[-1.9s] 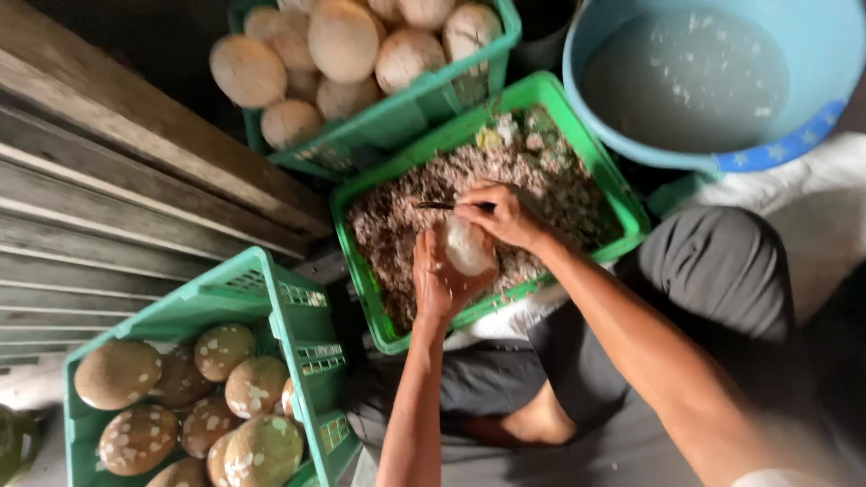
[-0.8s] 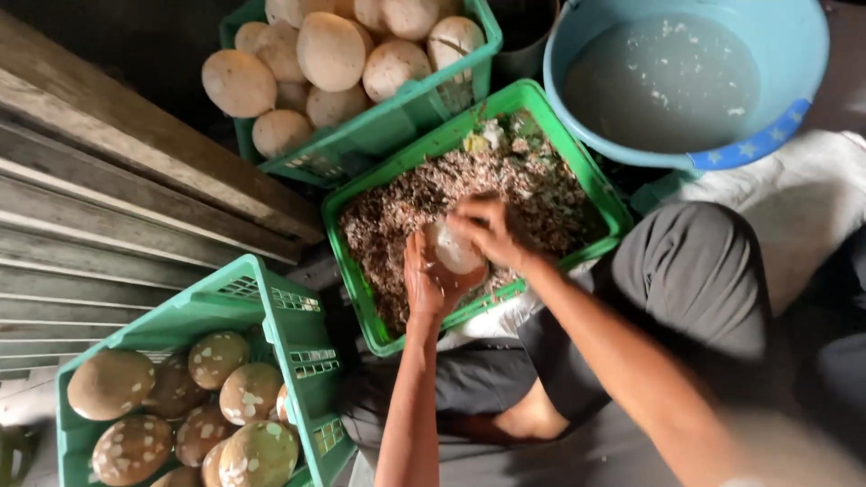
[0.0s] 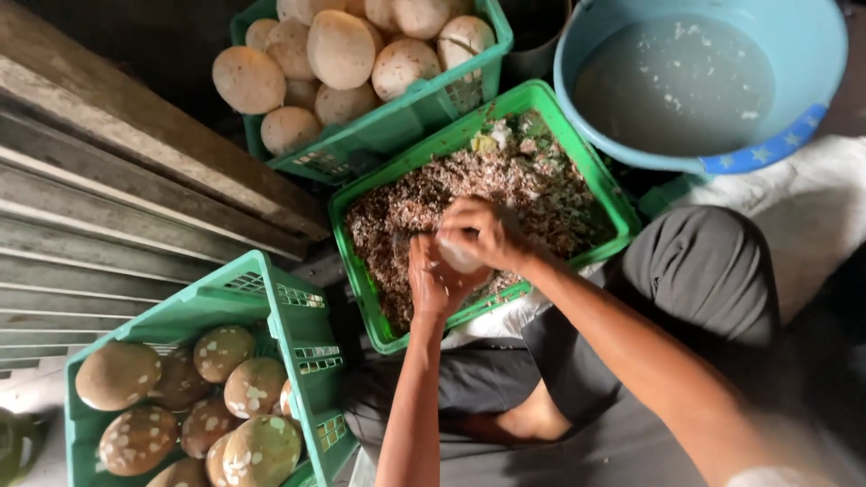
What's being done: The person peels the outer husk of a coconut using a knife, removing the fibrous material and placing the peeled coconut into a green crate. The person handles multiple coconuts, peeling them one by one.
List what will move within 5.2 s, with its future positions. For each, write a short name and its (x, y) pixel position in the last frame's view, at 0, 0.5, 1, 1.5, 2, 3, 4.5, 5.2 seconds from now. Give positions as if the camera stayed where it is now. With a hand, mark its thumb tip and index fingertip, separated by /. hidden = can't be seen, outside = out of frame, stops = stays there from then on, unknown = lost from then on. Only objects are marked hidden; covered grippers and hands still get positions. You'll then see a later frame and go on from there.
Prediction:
small dark peeling knife: (436, 233) (453, 218) (451, 218) (441, 232) (442, 232) (448, 222) (466, 209) (444, 220)
left hand: (480, 274)/(437, 224) (491, 281)/(437, 225) (443, 248)/(439, 232) (494, 274)/(439, 233) (489, 268)/(429, 226) (486, 259)/(430, 228) (492, 258)/(430, 222) (492, 269)/(429, 224)
right hand: (440, 233)/(440, 234) (457, 219)/(455, 219) (451, 222)/(456, 221) (452, 232)/(452, 233) (450, 233)/(448, 233) (456, 231)/(454, 231) (473, 217)/(471, 219) (448, 226)/(450, 224)

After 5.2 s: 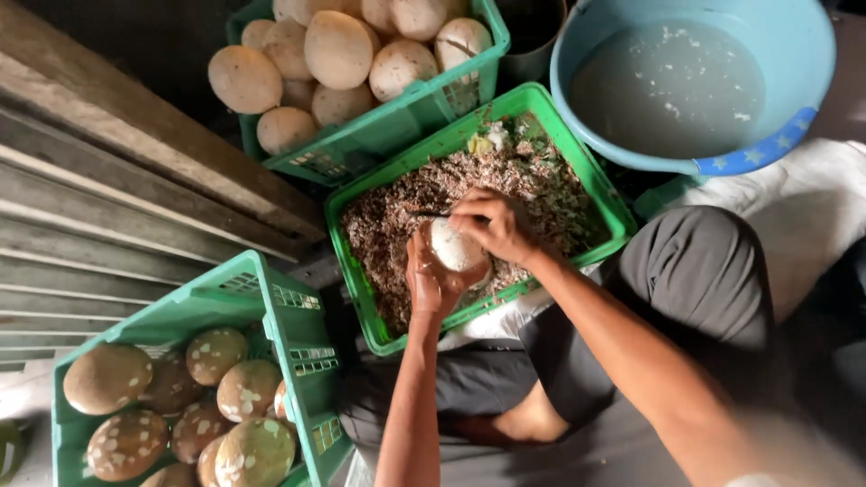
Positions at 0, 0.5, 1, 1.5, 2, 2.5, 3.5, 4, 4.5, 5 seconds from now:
small dark peeling knife: (444, 214) (472, 192) (439, 242) (449, 221) (472, 198) (453, 226) (507, 177) (478, 197) (457, 210) (466, 204)
left hand: (491, 264)/(428, 218) (503, 268)/(433, 211) (492, 274)/(454, 219) (477, 261)/(449, 216) (489, 272)/(441, 214) (470, 279)/(437, 207) (496, 273)/(435, 197) (488, 280)/(472, 215) (472, 265)/(455, 216) (481, 266)/(459, 213)
right hand: (447, 220)/(450, 218) (480, 198)/(481, 203) (449, 238)/(447, 237) (456, 225)/(456, 225) (477, 207)/(478, 209) (455, 231)/(455, 234) (511, 185)/(507, 186) (478, 204)/(477, 208) (465, 215)/(466, 219) (465, 204)/(468, 212)

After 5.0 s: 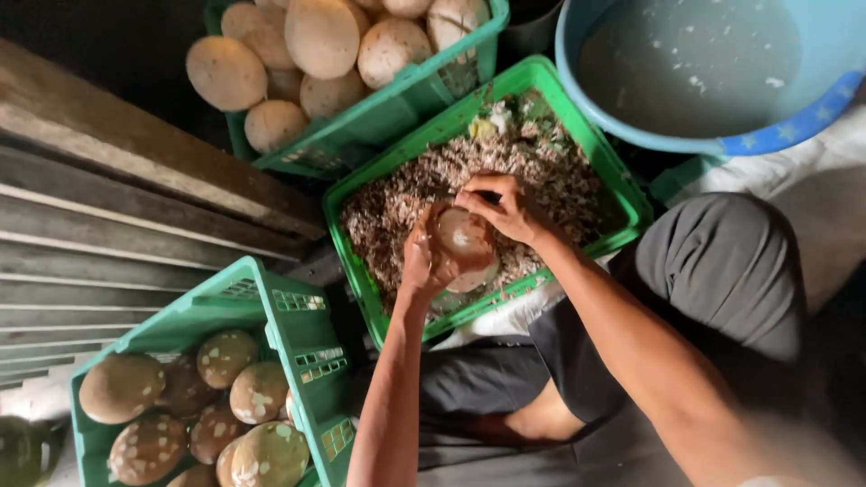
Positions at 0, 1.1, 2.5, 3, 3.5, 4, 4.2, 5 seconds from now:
small dark peeling knife: (457, 195) (459, 192) (459, 189) (438, 218) (440, 213) (441, 215) (464, 195) (458, 198)
left hand: (476, 258)/(452, 203) (501, 271)/(427, 195) (487, 260)/(417, 211) (491, 255)/(428, 214) (488, 252)/(430, 216) (489, 255)/(427, 215) (486, 262)/(424, 218) (488, 278)/(442, 212)
right hand: (455, 194)/(461, 202) (473, 204)/(472, 200) (466, 197)/(467, 199) (448, 219)/(451, 223) (444, 217)/(450, 218) (445, 218)/(447, 222) (469, 198)/(472, 201) (463, 204)/(466, 205)

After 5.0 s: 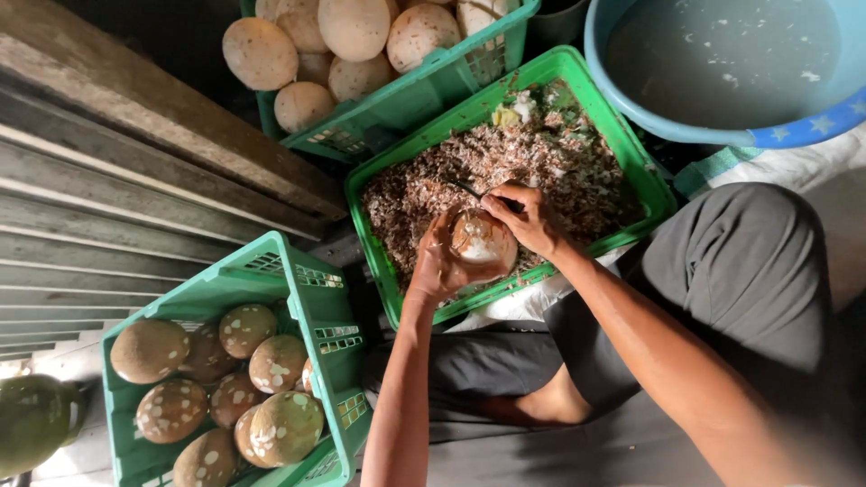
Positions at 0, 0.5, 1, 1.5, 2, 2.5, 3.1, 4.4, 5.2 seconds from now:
small dark peeling knife: (478, 195) (461, 209) (466, 206) (481, 198) (476, 202) (449, 223) (480, 195) (450, 216) (457, 214)
left hand: (506, 275)/(463, 207) (509, 253)/(459, 215) (507, 257)/(458, 219) (507, 246)/(452, 212) (436, 237)/(453, 209) (499, 250)/(446, 213) (506, 258)/(451, 213) (479, 229)/(457, 197) (496, 257)/(457, 212)
right hand: (482, 201)/(486, 202) (468, 210)/(470, 213) (472, 209)/(475, 208) (484, 209)/(485, 209) (483, 209)/(486, 210) (466, 211)/(465, 221) (484, 203)/(488, 205) (460, 218)/(463, 224) (470, 215)/(473, 214)

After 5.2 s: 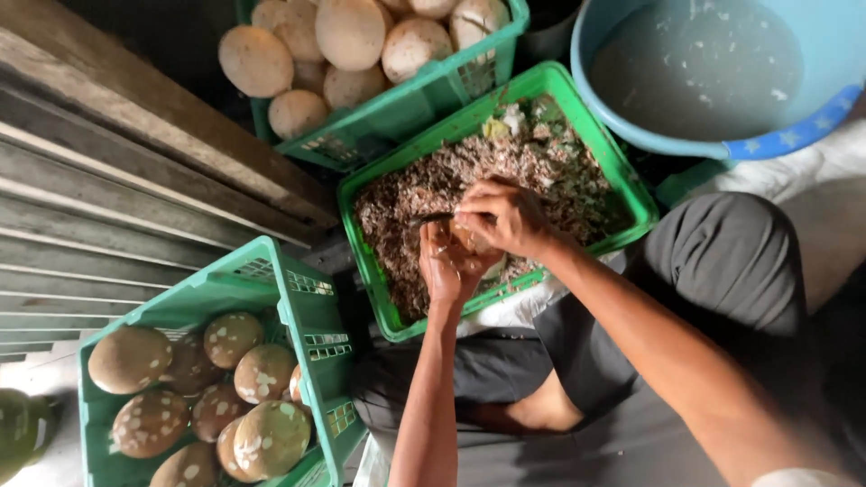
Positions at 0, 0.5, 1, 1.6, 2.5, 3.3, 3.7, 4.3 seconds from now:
small dark peeling knife: (448, 215) (459, 200) (453, 204) (437, 220) (446, 211) (453, 201) (466, 200) (481, 188)
left hand: (485, 258)/(447, 214) (503, 243)/(444, 208) (505, 259)/(446, 199) (498, 250)/(458, 223) (500, 252)/(450, 214) (489, 249)/(452, 211) (492, 248)/(438, 206) (479, 241)/(441, 207)
right hand: (460, 216)/(464, 215) (467, 201)/(467, 201) (459, 204)/(461, 206) (444, 213)/(449, 219) (454, 213)/(455, 217) (458, 211)/(460, 213) (467, 205)/(467, 210) (483, 200)/(484, 200)

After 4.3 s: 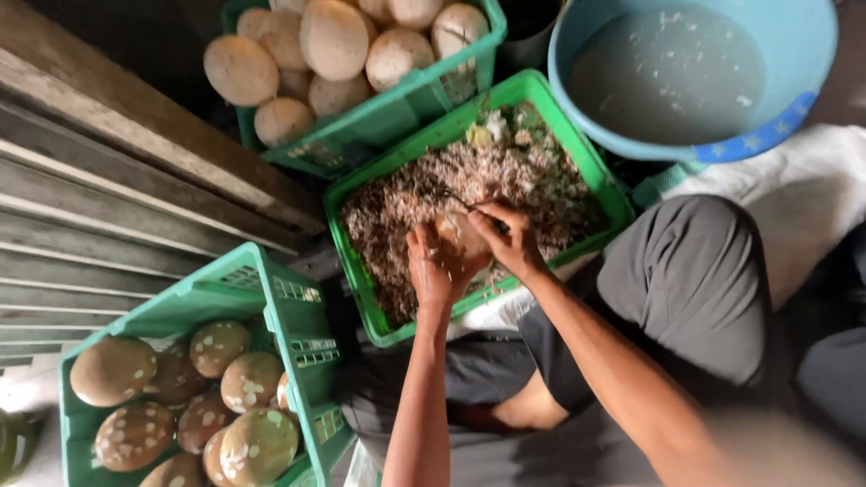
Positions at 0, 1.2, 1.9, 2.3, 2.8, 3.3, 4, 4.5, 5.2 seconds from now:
small dark peeling knife: (465, 206) (449, 231) (447, 210) (446, 213) (464, 206) (469, 204) (477, 202) (471, 203) (469, 205)
left hand: (466, 256)/(428, 225) (483, 267)/(435, 217) (481, 257)/(434, 222) (483, 267)/(423, 217) (475, 274)/(428, 215) (478, 264)/(453, 201) (482, 286)/(436, 216) (495, 267)/(441, 213) (493, 269)/(439, 217)
right hand: (468, 218)/(469, 217) (457, 235)/(457, 235) (451, 218)/(452, 219) (454, 222)/(453, 222) (466, 217)/(470, 216) (506, 191)/(489, 180) (483, 211)/(479, 216) (472, 218)/(470, 215) (476, 220)/(471, 215)

